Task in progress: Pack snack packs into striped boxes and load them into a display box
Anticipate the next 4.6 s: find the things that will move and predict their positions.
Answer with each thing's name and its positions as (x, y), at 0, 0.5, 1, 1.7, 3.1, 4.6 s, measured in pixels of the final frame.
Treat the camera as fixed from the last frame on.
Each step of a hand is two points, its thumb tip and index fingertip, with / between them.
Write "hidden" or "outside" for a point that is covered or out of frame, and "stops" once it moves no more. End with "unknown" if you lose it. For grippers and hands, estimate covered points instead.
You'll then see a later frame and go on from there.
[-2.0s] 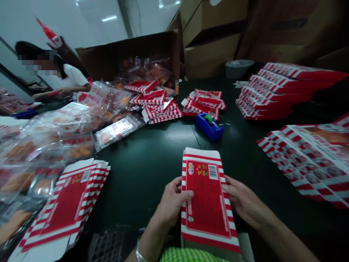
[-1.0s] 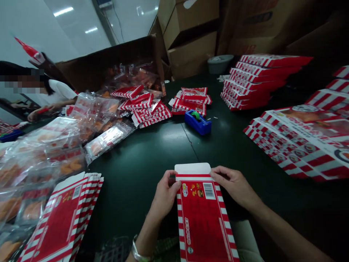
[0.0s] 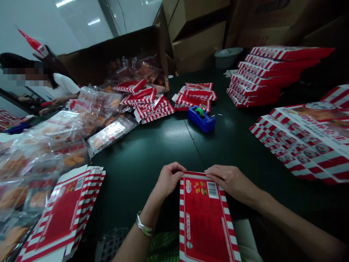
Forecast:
red-and-white striped snack box: (205, 217) (209, 224) (218, 232) (215, 232) (203, 197) (191, 155)
left hand: (185, 174)/(185, 173) (196, 174)/(192, 174) (198, 184)/(198, 175) (191, 181)/(190, 178) (182, 177)/(186, 179) (191, 181)/(214, 186)
right hand: (207, 179)/(205, 179) (211, 179)/(212, 177) (222, 184)/(224, 192) (219, 183)/(212, 186) (206, 112)/(206, 114) (240, 180)/(231, 180)

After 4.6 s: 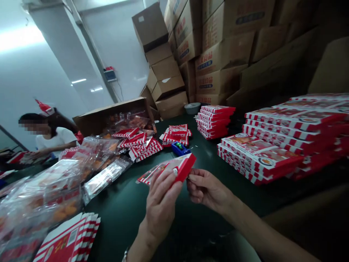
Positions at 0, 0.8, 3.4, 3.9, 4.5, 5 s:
red-and-white striped snack box: (169, 171) (172, 177) (202, 188) (201, 195) (190, 197) (186, 197)
clear plastic snack pack: (106, 178) (106, 178) (135, 213) (139, 216) (144, 232) (151, 210)
left hand: (172, 188)/(181, 184) (173, 190)/(179, 185) (141, 197)/(140, 193) (142, 196)/(142, 188) (148, 202)/(153, 192) (156, 191)/(159, 184)
right hand: (190, 177)/(192, 182) (181, 172)/(180, 177) (205, 183)/(202, 185) (212, 206)/(195, 179) (213, 215)/(187, 191) (205, 215)/(182, 189)

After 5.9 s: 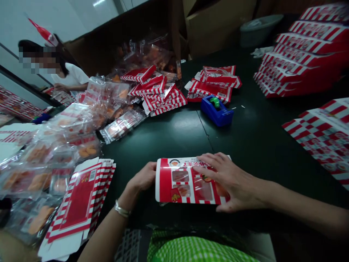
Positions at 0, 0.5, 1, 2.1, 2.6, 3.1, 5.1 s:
red-and-white striped snack box: (192, 180) (200, 154) (212, 214) (222, 236) (224, 244) (231, 240) (202, 188)
left hand: (166, 175)/(166, 173) (165, 147)/(167, 144) (184, 180)/(174, 165) (206, 184)/(201, 180) (199, 186)/(205, 186) (198, 195)/(205, 191) (182, 168)/(187, 171)
right hand: (221, 203)/(195, 167) (207, 168)/(193, 151) (216, 178)/(214, 156) (222, 182)/(222, 183) (241, 196)/(232, 196) (247, 202)/(236, 200) (227, 116)/(225, 118)

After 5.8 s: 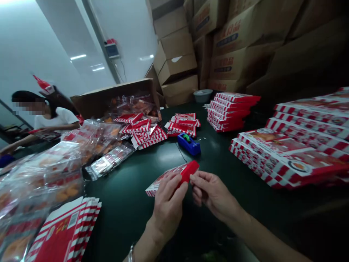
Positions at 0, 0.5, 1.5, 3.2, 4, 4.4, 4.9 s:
red-and-white striped snack box: (173, 178) (177, 182) (188, 192) (297, 153) hidden hidden (243, 139)
clear plastic snack pack: (109, 161) (109, 161) (109, 161) (109, 161) (115, 156) (121, 174) (139, 199)
left hand: (181, 189)/(188, 184) (168, 187)/(174, 181) (193, 200)/(198, 193) (309, 183)/(334, 158) (113, 155)/(112, 153) (116, 159)/(115, 159) (141, 179)/(135, 167)
right hand: (190, 177)/(194, 188) (206, 188)/(210, 172) (207, 199)/(208, 207) unknown

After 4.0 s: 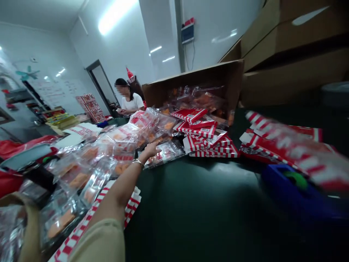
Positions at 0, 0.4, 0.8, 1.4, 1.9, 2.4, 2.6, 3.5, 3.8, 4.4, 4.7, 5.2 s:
clear plastic snack pack: (164, 153) (164, 176) (185, 239) (201, 261) outside outside outside outside outside hidden hidden hidden
left hand: (163, 150)/(162, 146) (164, 155)/(163, 153) (187, 200)/(182, 176) (200, 217)/(193, 187) (199, 249)/(223, 245) (209, 251)/(207, 222) outside/(217, 249) (191, 233)/(193, 210) outside/(209, 254) (212, 226)/(203, 209) outside/(229, 224) outside

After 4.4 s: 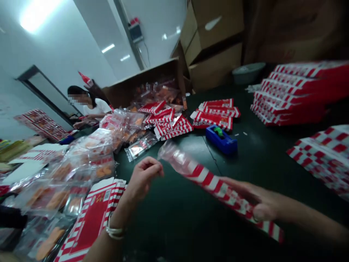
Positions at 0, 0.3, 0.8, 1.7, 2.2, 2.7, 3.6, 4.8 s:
red-and-white striped snack box: (226, 193) (232, 228) (232, 251) (234, 254) (223, 244) outside outside (210, 215)
clear plastic snack pack: (180, 160) (230, 174) (213, 194) (222, 205) hidden hidden hidden hidden
left hand: (165, 165)/(163, 162) (194, 194)/(182, 167) (198, 195)/(198, 191) (191, 198)/(188, 187) (199, 193)/(205, 195) (200, 205)/(202, 209) (210, 201)/(207, 203) (192, 190)/(200, 199)
right hand: (247, 218)/(205, 183) (259, 244)/(222, 215) (232, 200)/(223, 180) (251, 207)/(253, 201) (240, 197)/(244, 201) (235, 212)/(232, 215) (236, 209)/(246, 214) (223, 139)/(229, 131)

